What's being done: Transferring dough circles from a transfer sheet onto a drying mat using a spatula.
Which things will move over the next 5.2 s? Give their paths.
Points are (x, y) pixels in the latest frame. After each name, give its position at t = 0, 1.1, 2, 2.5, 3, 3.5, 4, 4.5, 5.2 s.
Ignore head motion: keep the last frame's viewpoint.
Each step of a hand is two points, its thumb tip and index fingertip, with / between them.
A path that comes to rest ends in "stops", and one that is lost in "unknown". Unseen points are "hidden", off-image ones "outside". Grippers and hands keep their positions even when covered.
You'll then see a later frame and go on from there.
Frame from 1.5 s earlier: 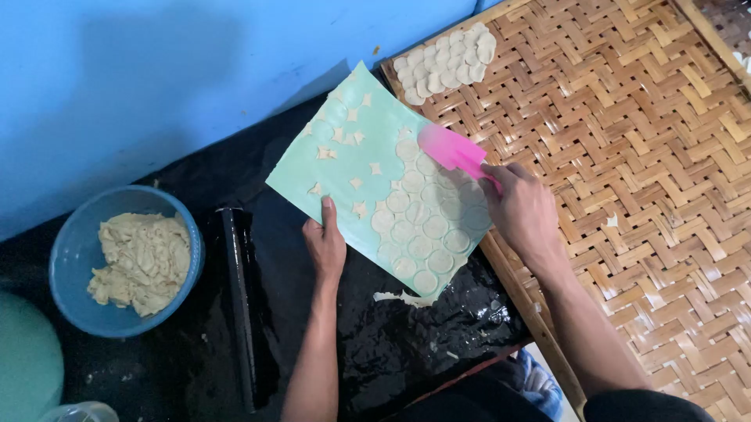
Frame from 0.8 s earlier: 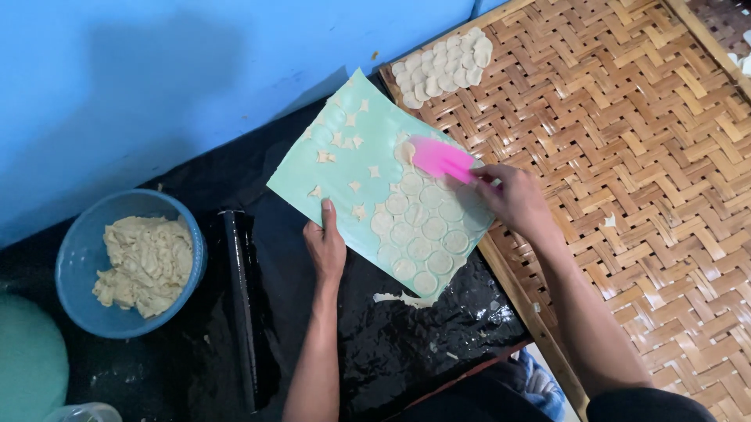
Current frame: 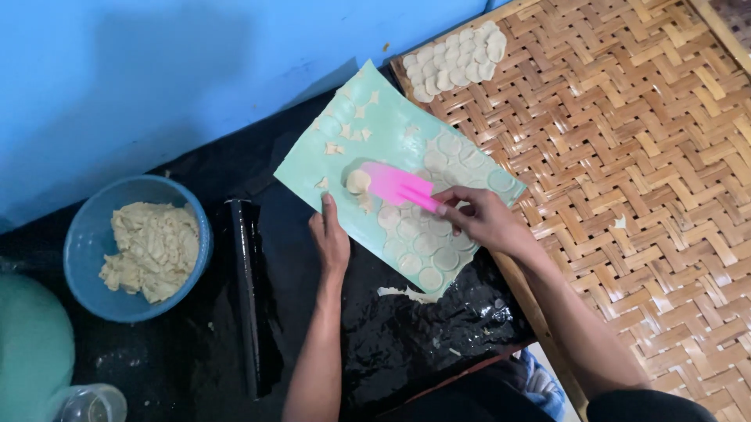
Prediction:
pink plastic spatula: (401, 188) (436, 142) (528, 80) (492, 155) (497, 160) (481, 159) (505, 134) (539, 73) (501, 107)
dough circle: (358, 182) (396, 127) (504, 64) (499, 70) stops
dough circle: hidden hidden (450, 146) (450, 146) (450, 146) (448, 146) (470, 113) (507, 53) (510, 56)
left hand: (327, 197)/(343, 202) (356, 204)/(349, 198) (354, 204)/(346, 196) stops
right hand: (437, 210)/(431, 203) (464, 176)/(464, 166) (547, 122)/(549, 102) (512, 194)/(520, 175) (519, 195)/(524, 179) (512, 190)/(514, 172) (526, 174)/(527, 163) (553, 103)/(560, 94) (529, 144)/(533, 129)

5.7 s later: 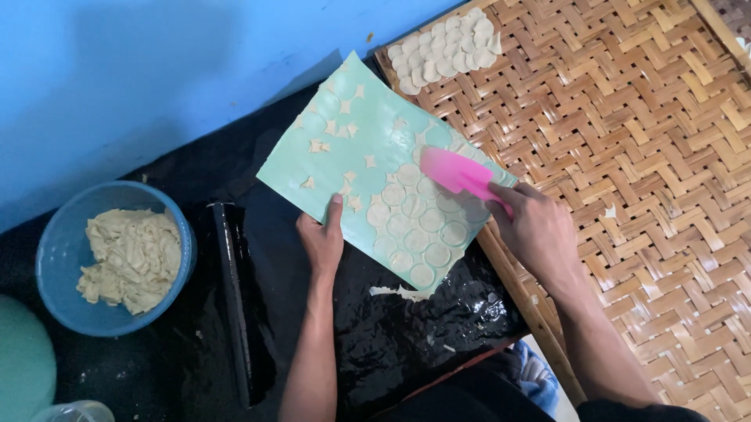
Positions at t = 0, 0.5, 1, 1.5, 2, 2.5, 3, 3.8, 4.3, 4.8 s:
pink plastic spatula: (459, 175) (448, 180) (478, 135) (529, 42) (540, 32) (477, 164) (458, 147) (472, 139) (460, 143) (475, 158)
dough circle: (408, 175) (407, 175) (438, 118) (496, 25) stops
right hand: (487, 206)/(490, 190) (483, 208)/(482, 190) (508, 173)/(509, 162) (541, 74)/(550, 64) (555, 74)/(561, 55) (505, 196)/(508, 179) (495, 180)/(487, 162) (506, 172)/(505, 155) (498, 173)/(490, 157) (503, 191)/(505, 174)

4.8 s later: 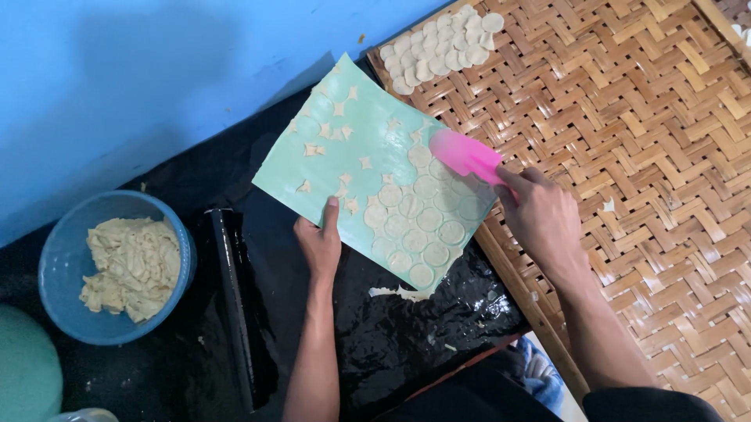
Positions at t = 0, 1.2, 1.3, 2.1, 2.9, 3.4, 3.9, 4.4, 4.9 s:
pink plastic spatula: (469, 157) (451, 145) (406, 176) (369, 184) (391, 156) (495, 64) (507, 25) (528, 2) (447, 126)
dough circle: (419, 156) (409, 134) (364, 171) (328, 185) (347, 145) (461, 46) (480, 11) (491, 19) (491, 19)
left hand: (333, 201)/(332, 199) (330, 202)/(328, 199) (323, 201)/(326, 197) (328, 202)/(331, 201) (328, 203)/(329, 199) (329, 201)/(328, 197) (329, 200)/(328, 196) (332, 199)/(322, 192) (343, 195)/(309, 184)
right hand: (499, 189)/(500, 172) (492, 175)/(488, 164) (452, 200)/(447, 187) (407, 208)/(403, 194) (426, 191)/(423, 178) (521, 103)/(515, 98) (523, 51)/(525, 50) (548, 42)/(549, 21) (497, 155)/(493, 134)

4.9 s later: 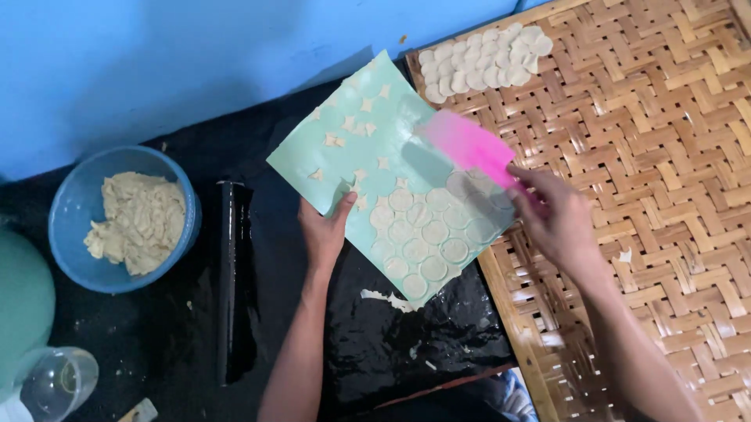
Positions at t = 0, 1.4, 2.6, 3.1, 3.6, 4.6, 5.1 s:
mint green transfer sheet: (397, 178) (409, 172) (409, 192) (408, 197) (407, 203) (416, 207) (419, 207)
pink plastic spatula: (473, 147) (501, 140) (531, 177) (521, 145) (519, 143) (572, 59) (569, 41)
dough circle: hidden hidden (479, 120) (479, 120) (479, 120) (544, 29) (538, 22)
left hand: (354, 194)/(323, 177) (343, 179)/(353, 203) (389, 252)/(402, 268) (391, 260)/(401, 275) (395, 265)/(403, 278) stops
right hand: (517, 187)/(519, 165) (511, 204)/(520, 187) (536, 241)/(549, 220) (530, 189)/(540, 164) (529, 186)/(539, 172) (576, 97)/(587, 84) (576, 72)/(582, 62)

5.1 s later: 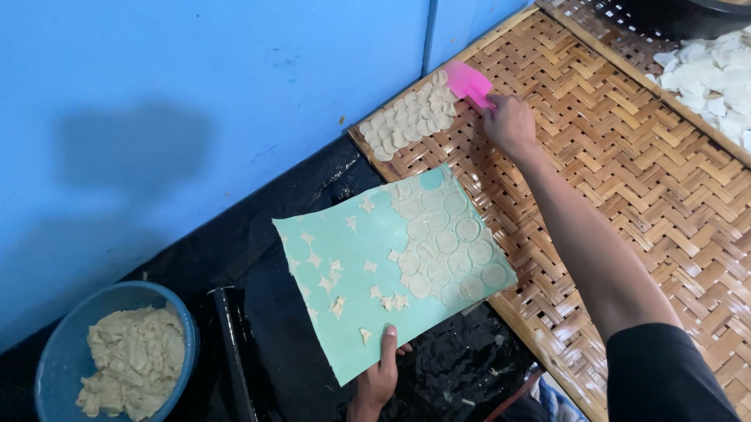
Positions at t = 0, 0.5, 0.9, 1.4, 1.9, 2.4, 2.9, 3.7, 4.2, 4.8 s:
pink plastic spatula: (471, 86) (474, 101) (457, 197) (445, 192) (441, 193) (439, 188) (462, 145) (476, 85) (489, 76) (461, 209)
dough circle: (432, 200) (432, 200) (425, 197) (415, 193) (405, 188) (399, 179) (429, 126) (447, 74) stops
right hand: (485, 108)/(487, 99) (500, 139)/(499, 117) (487, 231)/(486, 213) (473, 221)/(472, 206) (478, 220)/(471, 204) (481, 221)/(472, 206) (502, 180)/(492, 174) (493, 104)/(494, 101) (498, 103)/(503, 91) (494, 242)/(493, 225)

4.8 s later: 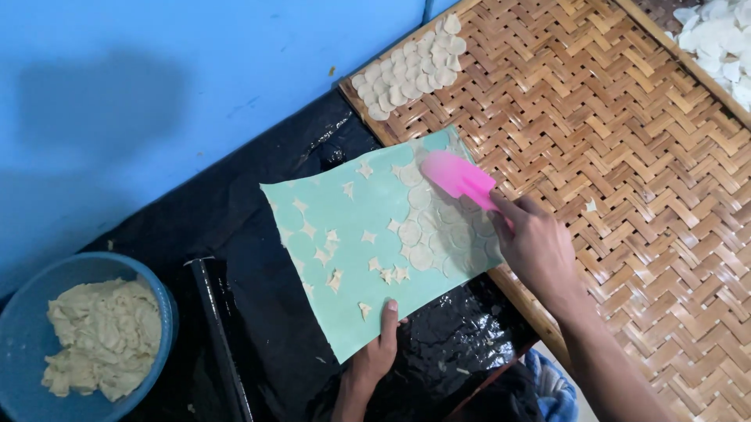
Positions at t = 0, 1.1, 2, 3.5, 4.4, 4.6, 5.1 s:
pink plastic spatula: (460, 179) (462, 179) (460, 178) (461, 280) (505, 60) (497, 37) (487, 37)
dough circle: hidden hidden (426, 165) (419, 297) (473, 39) (466, 18) (462, 29)
right hand: (493, 216)/(493, 198) (492, 217)/(491, 198) (496, 212)/(492, 194) (521, 288)/(503, 274) (525, 99)/(529, 86) (514, 72)/(519, 64) (501, 74)/(505, 54)

